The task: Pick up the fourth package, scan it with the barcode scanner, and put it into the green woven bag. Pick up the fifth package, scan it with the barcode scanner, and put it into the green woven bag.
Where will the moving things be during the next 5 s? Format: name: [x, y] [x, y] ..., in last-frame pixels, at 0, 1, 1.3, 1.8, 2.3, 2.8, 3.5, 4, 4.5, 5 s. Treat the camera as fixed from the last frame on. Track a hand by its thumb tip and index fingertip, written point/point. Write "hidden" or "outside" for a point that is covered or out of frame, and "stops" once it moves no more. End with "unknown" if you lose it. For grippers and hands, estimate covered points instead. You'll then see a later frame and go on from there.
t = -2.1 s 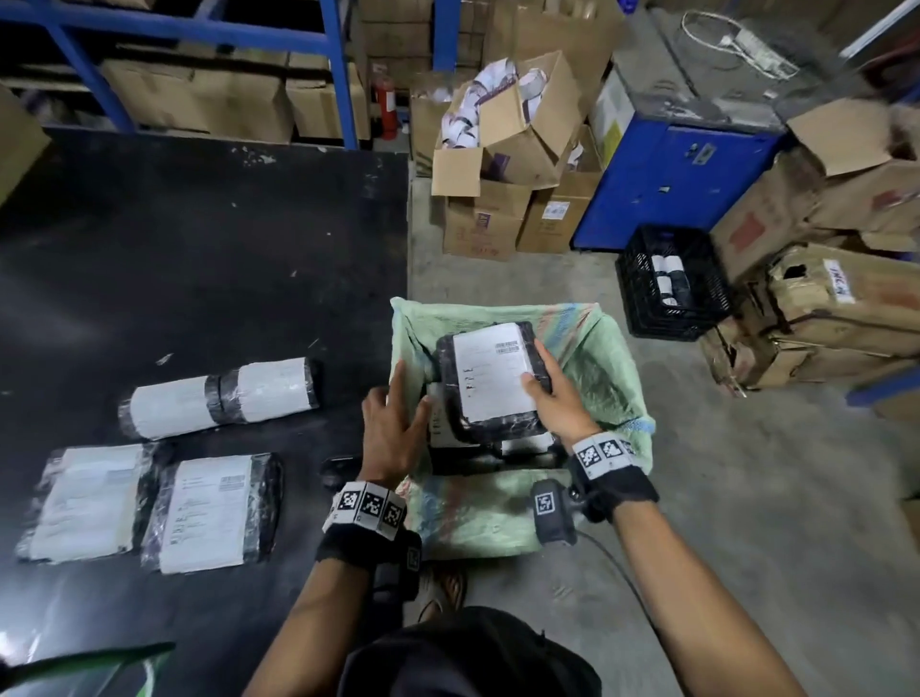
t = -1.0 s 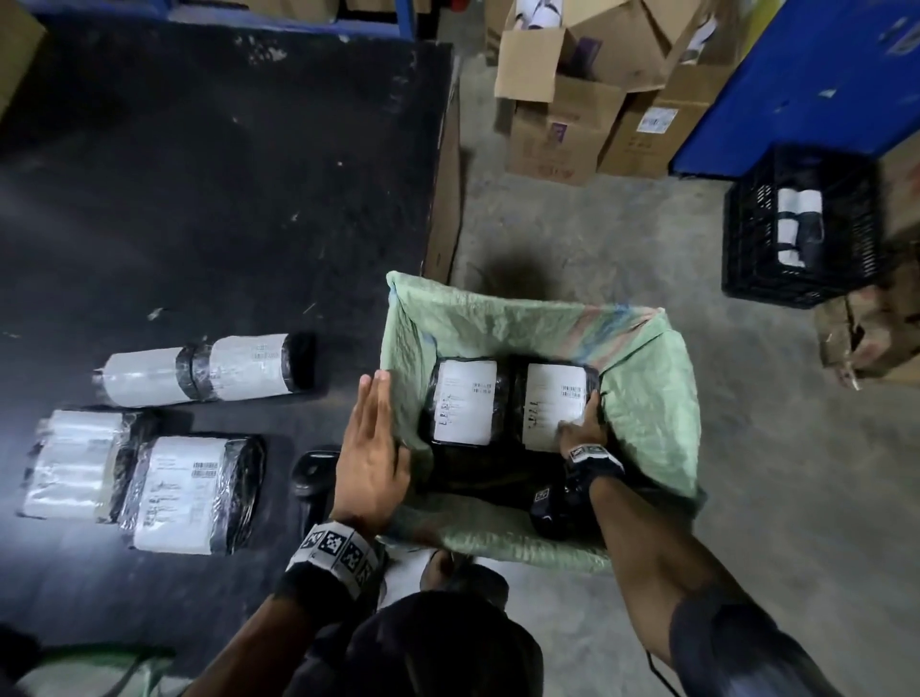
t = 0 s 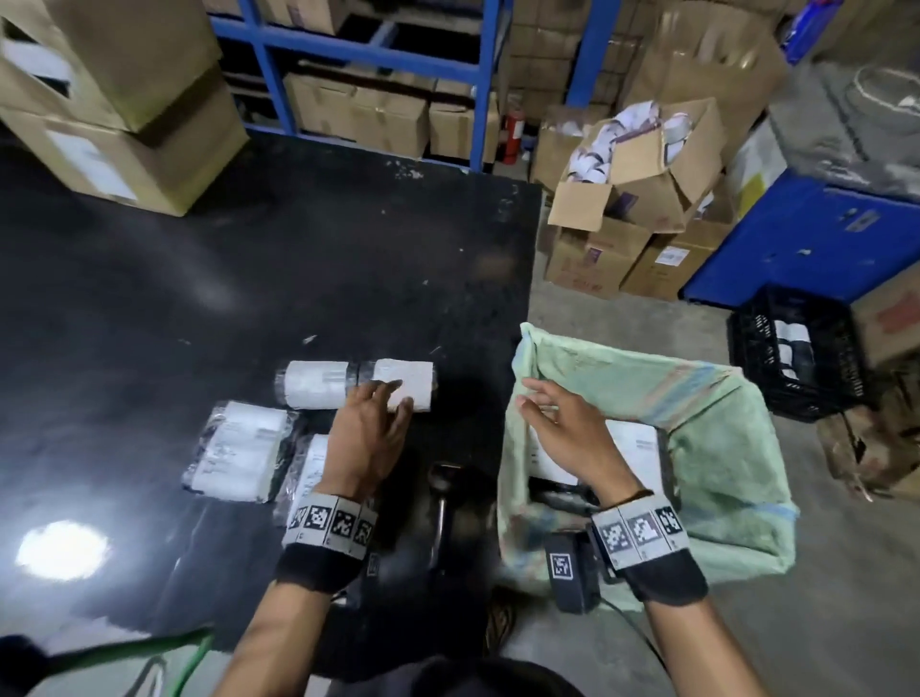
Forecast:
flat black-wrapped package with white label: [241, 451] [241, 451] [245, 449] [241, 443] [223, 452] [287, 381] [389, 348] [384, 366] [382, 370] [357, 376]
black handheld barcode scanner: [443, 492] [445, 486] [448, 485] [450, 485] [442, 484] [417, 437] [442, 389] [415, 386] [404, 387] [419, 442]
left hand: [411, 398]/[401, 391] [224, 462]/[200, 428] [229, 469]/[207, 428] [233, 468]/[207, 408] [216, 474]/[185, 421] [276, 409]/[232, 350] [384, 378]/[336, 320] [381, 391]/[338, 332] [379, 396]/[337, 336] [354, 403]/[310, 347]
right hand: [518, 397]/[517, 381] [422, 491]/[461, 462] [427, 490]/[462, 463] [431, 493]/[455, 461] [422, 495]/[452, 460] [396, 456]/[434, 407] [466, 409]/[473, 359] [429, 402]/[433, 356] [412, 400]/[420, 355] [431, 447]/[430, 415]

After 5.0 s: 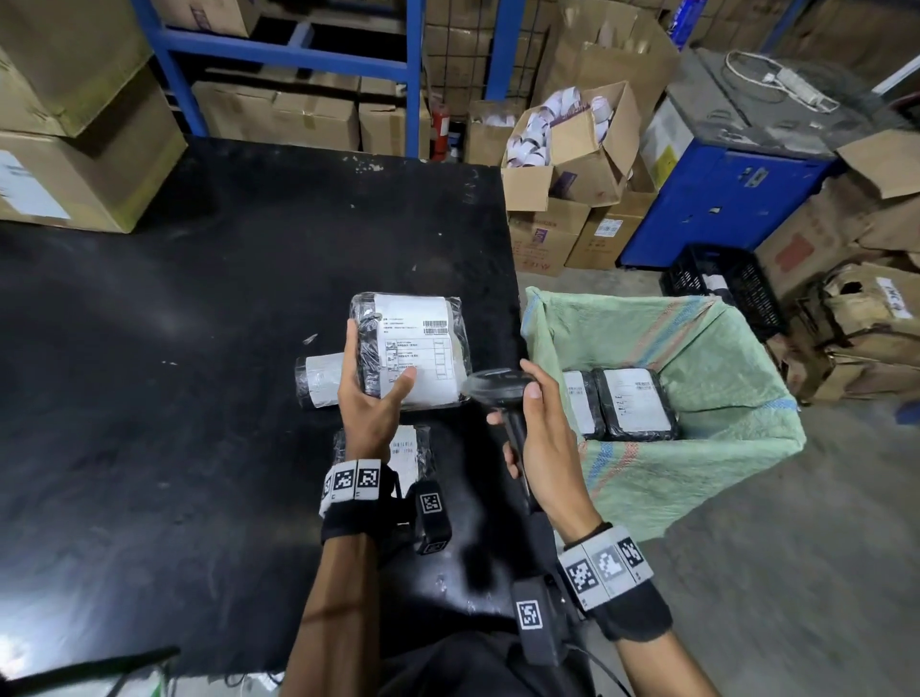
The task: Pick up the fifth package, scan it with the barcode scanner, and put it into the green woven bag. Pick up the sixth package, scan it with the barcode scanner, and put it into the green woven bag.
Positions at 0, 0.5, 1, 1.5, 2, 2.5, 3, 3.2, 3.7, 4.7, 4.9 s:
flat black-wrapped package with white label: [410, 349] [359, 380] [400, 394] [512, 365] [593, 325] [626, 371] [571, 383] [564, 392] [569, 395] [584, 392] [584, 392]
black handheld barcode scanner: [499, 392] [476, 450] stops
left hand: [416, 374]/[356, 328] [364, 405]/[302, 364] [405, 419]/[346, 374] [515, 387]/[463, 336] [576, 348]/[546, 298] [577, 381]/[545, 357] [556, 395]/[545, 344] [556, 395]/[542, 344] [552, 394]/[541, 342] [402, 436]/[383, 404] [370, 474]/[336, 429]
right hand: [532, 384]/[518, 358] [489, 442]/[490, 424] [491, 440]/[501, 415] [562, 370]/[570, 336] [631, 334]/[648, 302] [652, 357]/[653, 335] [595, 378]/[599, 354] [590, 391]/[596, 366] [586, 389]/[594, 373] [511, 388]/[505, 368] [489, 428]/[499, 401]

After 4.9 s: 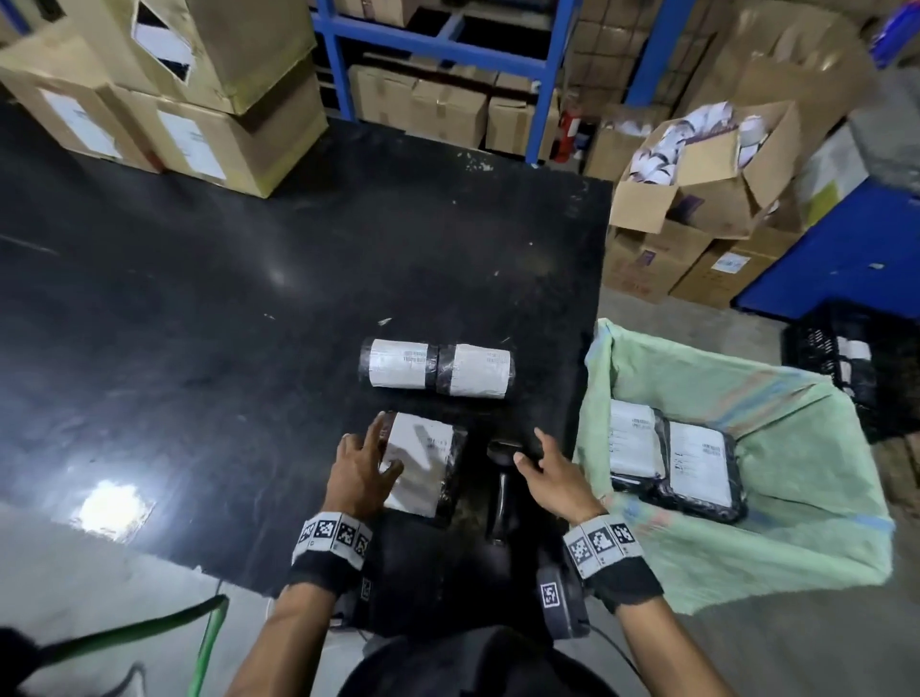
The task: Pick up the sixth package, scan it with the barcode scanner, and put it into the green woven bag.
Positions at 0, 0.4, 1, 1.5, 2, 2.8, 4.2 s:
flat black-wrapped package with white label: [421, 464] [421, 464] [421, 464] [424, 462] [425, 464] [483, 373] [552, 313]
black handheld barcode scanner: [503, 464] [503, 464] [504, 466] [505, 464] [510, 465] [573, 378] [643, 320]
left hand: [398, 462]/[380, 412] [392, 465]/[365, 432] [406, 478]/[381, 432] [417, 477]/[388, 428] [423, 482]/[392, 426] [483, 387]/[450, 328] [560, 334]/[506, 270]
right hand: [516, 452]/[536, 427] [497, 469]/[534, 444] [492, 471]/[531, 450] [495, 471]/[530, 453] [500, 475]/[532, 449] [574, 387]/[606, 355] [673, 326]/[679, 290]

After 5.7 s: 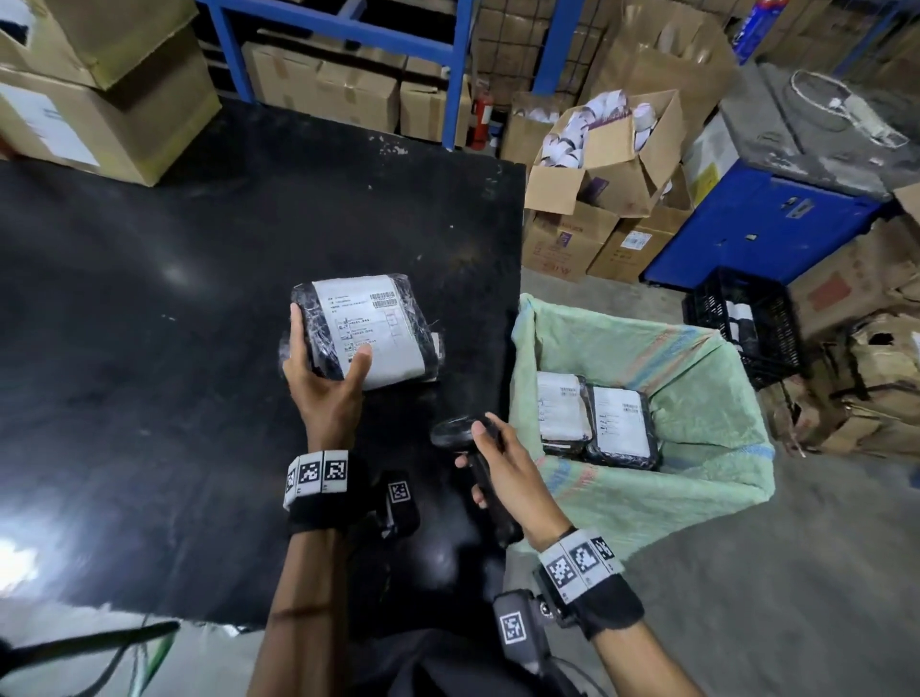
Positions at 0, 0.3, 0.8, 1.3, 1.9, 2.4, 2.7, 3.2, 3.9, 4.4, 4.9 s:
flat black-wrapped package with white label: [365, 332] [346, 350] [323, 371] [354, 379] [475, 369] [595, 357] [636, 369] [647, 391] [629, 406] [626, 414] [630, 417]
black handheld barcode scanner: [463, 440] [440, 469] [432, 434] stops
left hand: [368, 349]/[299, 311] [353, 370]/[282, 330] [327, 388]/[247, 345] [357, 394]/[284, 351] [473, 385]/[423, 332] [587, 372]/[551, 314] [596, 359]/[568, 329] [539, 399]/[533, 357] [531, 415]/[531, 350] [534, 416]/[528, 352] [543, 363]/[528, 348]
right hand: [472, 424]/[479, 412] [441, 452]/[456, 446] [429, 427]/[454, 419] [440, 421]/[455, 402] [510, 377]/[528, 337] [631, 364]/[645, 333] [667, 372]/[676, 342] [665, 384]/[669, 357] [639, 408]/[659, 381] [632, 421]/[656, 388] [656, 355]/[658, 350]

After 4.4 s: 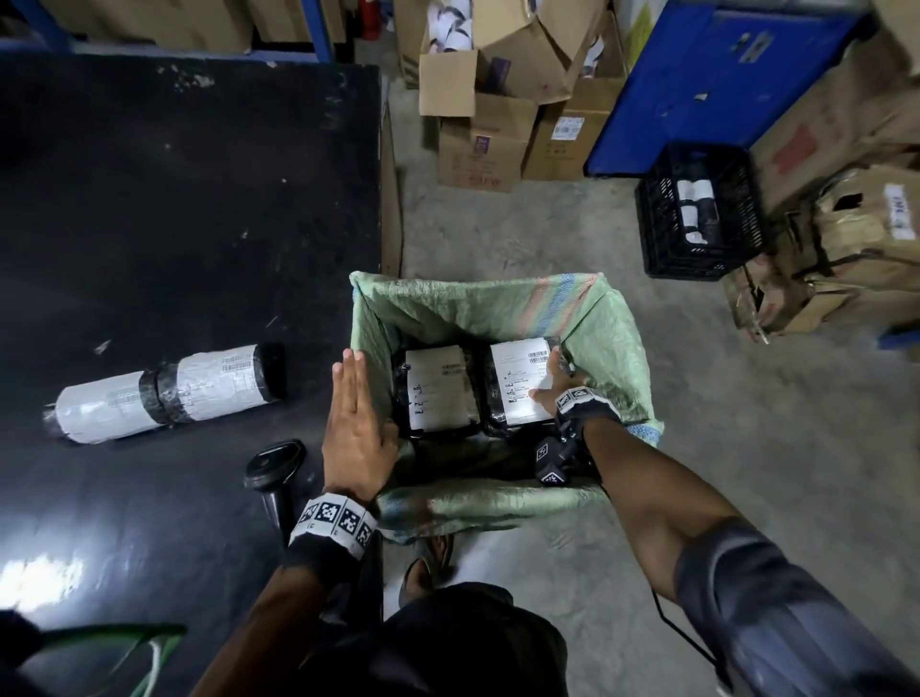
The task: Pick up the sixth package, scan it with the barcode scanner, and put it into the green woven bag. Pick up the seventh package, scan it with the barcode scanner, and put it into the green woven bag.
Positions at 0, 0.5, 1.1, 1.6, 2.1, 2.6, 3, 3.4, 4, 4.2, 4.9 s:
cylindrical black-wrapped package with white label: [105, 408] [105, 408] [105, 408] [105, 408] [105, 408] [109, 409] [88, 414] [16, 423] [58, 401] [89, 392] [100, 410]
black handheld barcode scanner: [275, 474] [275, 474] [275, 474] [275, 474] [275, 474] [274, 469] [271, 468] [221, 453] [102, 450] [96, 454] [122, 470]
left hand: [382, 430]/[353, 358] [351, 384]/[342, 359] [30, 423]/[75, 402] [17, 449]/[28, 430] [68, 420]/[44, 388] [94, 417]/[76, 374] [82, 421]/[64, 390] [8, 428]/outside [66, 415]/[32, 369] [109, 407]/[55, 366] [120, 423]/[62, 379]
right hand: [528, 390]/[557, 343] [510, 335]/[524, 319] [257, 397]/[276, 362] [210, 474]/[237, 442] [217, 488]/[264, 442] [249, 480]/[274, 444] [250, 482]/[268, 446] [185, 482]/[213, 433] [26, 520]/[69, 437] [8, 533]/[66, 443] [63, 542]/[70, 474]

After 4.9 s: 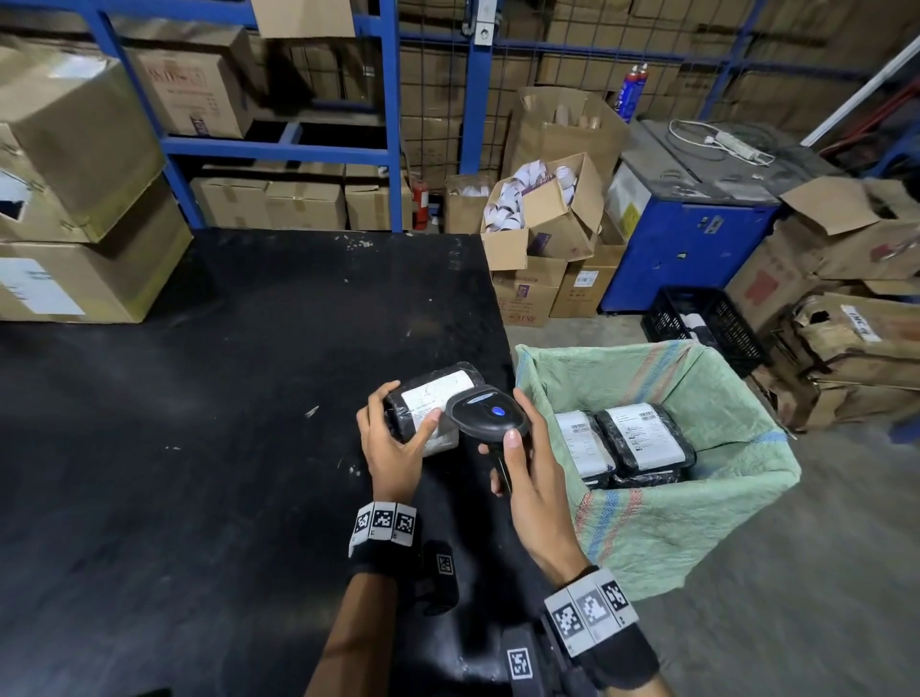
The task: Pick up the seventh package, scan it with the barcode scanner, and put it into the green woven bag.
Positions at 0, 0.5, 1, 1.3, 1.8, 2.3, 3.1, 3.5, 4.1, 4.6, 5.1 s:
cylindrical black-wrapped package with white label: [434, 400] [422, 416] [384, 486] [367, 510] [403, 516] [534, 464] [626, 375] [603, 389] [583, 401] [584, 406] [606, 398]
black handheld barcode scanner: [487, 418] [487, 428] [472, 509] [465, 532] [463, 540] stops
left hand: [437, 413]/[401, 384] [433, 436]/[392, 403] [400, 502]/[350, 470] [380, 525]/[332, 493] [411, 530]/[365, 498] [512, 485]/[485, 446] [591, 397]/[547, 369] [577, 427]/[539, 395] [573, 428]/[542, 393] [575, 423]/[540, 395] [560, 391]/[552, 405]
right hand: [509, 430]/[511, 389] [508, 441]/[513, 400] [482, 515]/[488, 481] [467, 530]/[479, 505] [485, 536]/[497, 509] [561, 481]/[565, 425] [637, 393]/[629, 363] [611, 401]/[605, 380] [591, 416]/[587, 390] [594, 415]/[587, 388] [630, 370]/[620, 373]

